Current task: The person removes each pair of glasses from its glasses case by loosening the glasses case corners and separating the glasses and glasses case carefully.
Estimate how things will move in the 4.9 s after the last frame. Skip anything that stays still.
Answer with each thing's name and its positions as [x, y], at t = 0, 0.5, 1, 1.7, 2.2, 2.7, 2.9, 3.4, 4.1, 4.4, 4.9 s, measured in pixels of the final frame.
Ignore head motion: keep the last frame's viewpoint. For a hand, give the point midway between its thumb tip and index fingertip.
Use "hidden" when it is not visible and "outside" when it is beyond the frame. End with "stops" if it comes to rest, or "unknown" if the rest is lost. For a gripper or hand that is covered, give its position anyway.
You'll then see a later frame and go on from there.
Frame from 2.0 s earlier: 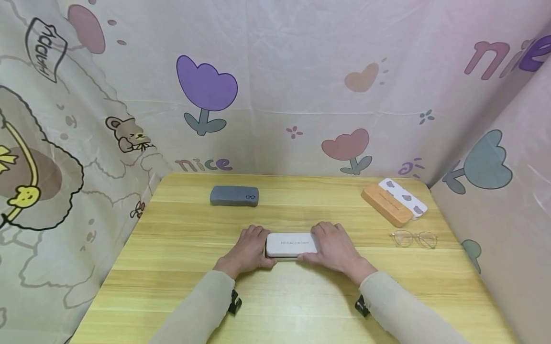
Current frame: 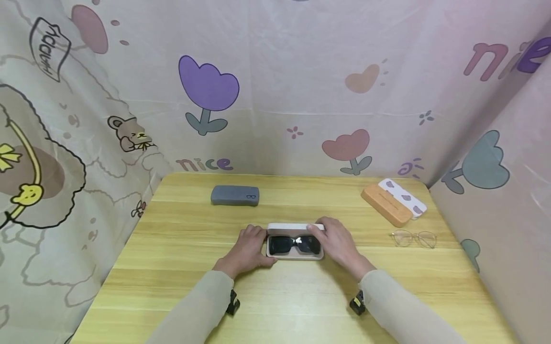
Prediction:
black sunglasses: [294, 245] [294, 245] [292, 244] [291, 245] [291, 246] [291, 246] [291, 246] [291, 246] [322, 248] [346, 247] [380, 251]
right hand: [308, 226] [299, 247] [289, 244] [292, 248] [292, 248] [291, 249] [292, 248] [293, 248] [321, 248] [346, 250] [381, 253]

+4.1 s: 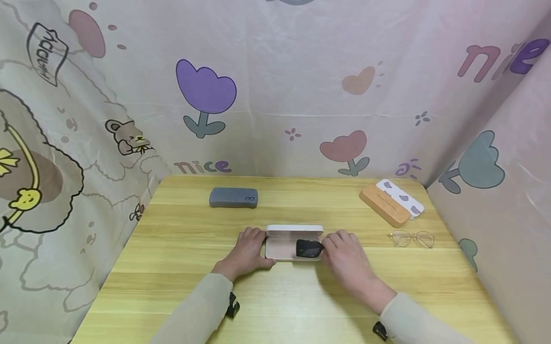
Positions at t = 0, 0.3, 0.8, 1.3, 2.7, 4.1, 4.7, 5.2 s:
black sunglasses: [320, 248] [344, 248] [378, 251] [409, 257] [425, 258] stops
right hand: [320, 249] [344, 250] [379, 253] [409, 260] [427, 257] [338, 234] [311, 229] [308, 231]

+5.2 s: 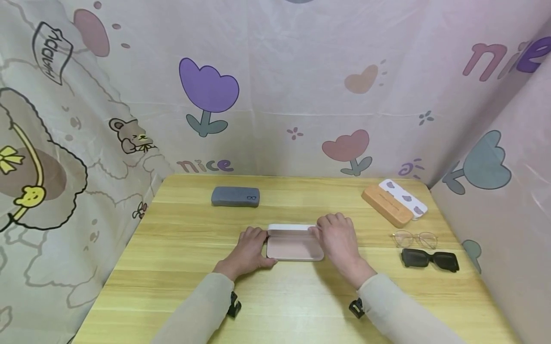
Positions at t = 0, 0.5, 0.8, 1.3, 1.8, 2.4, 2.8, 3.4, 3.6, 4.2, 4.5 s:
right hand: [310, 231] [311, 231] [310, 233] [310, 237] [311, 240] [311, 245] [311, 246] [311, 249] [310, 257] stops

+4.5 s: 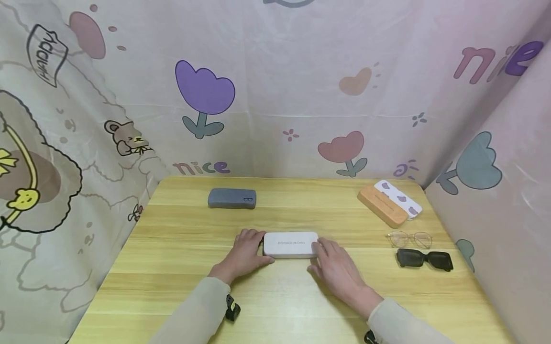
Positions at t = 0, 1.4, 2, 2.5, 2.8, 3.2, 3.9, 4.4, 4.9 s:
white glasses case: [291, 245] [254, 227] [226, 219] stops
orange glasses case: [382, 206] [382, 206] [382, 206] [382, 206] [382, 206] [382, 206] [380, 205] [377, 204] [343, 208]
left hand: [264, 248] [258, 242] [224, 232] [225, 232] [225, 231] [226, 227] [238, 226] unknown
right hand: [307, 258] [266, 241] [240, 233] [241, 233] [243, 234] [279, 230] [368, 209] [365, 207] [330, 214]

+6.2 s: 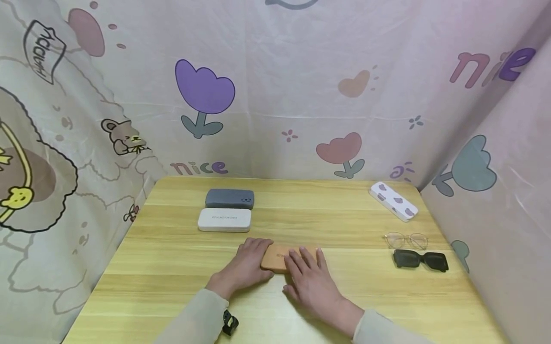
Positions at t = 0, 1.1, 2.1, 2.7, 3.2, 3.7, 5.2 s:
right hand: [280, 274] [296, 268] [297, 266] [297, 267] [297, 266] [297, 264] [310, 239]

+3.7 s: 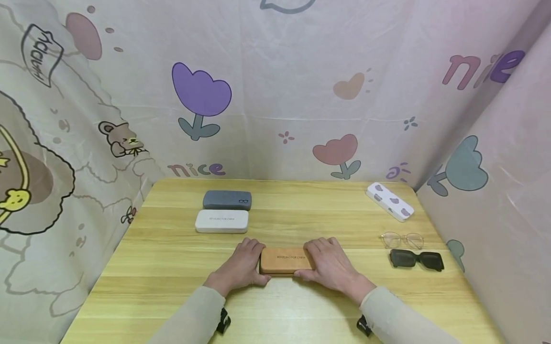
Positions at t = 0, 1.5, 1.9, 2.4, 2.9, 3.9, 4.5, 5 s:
right hand: [294, 264] [306, 239] [309, 248] [301, 262] [288, 257] [282, 257] [284, 261] [292, 266]

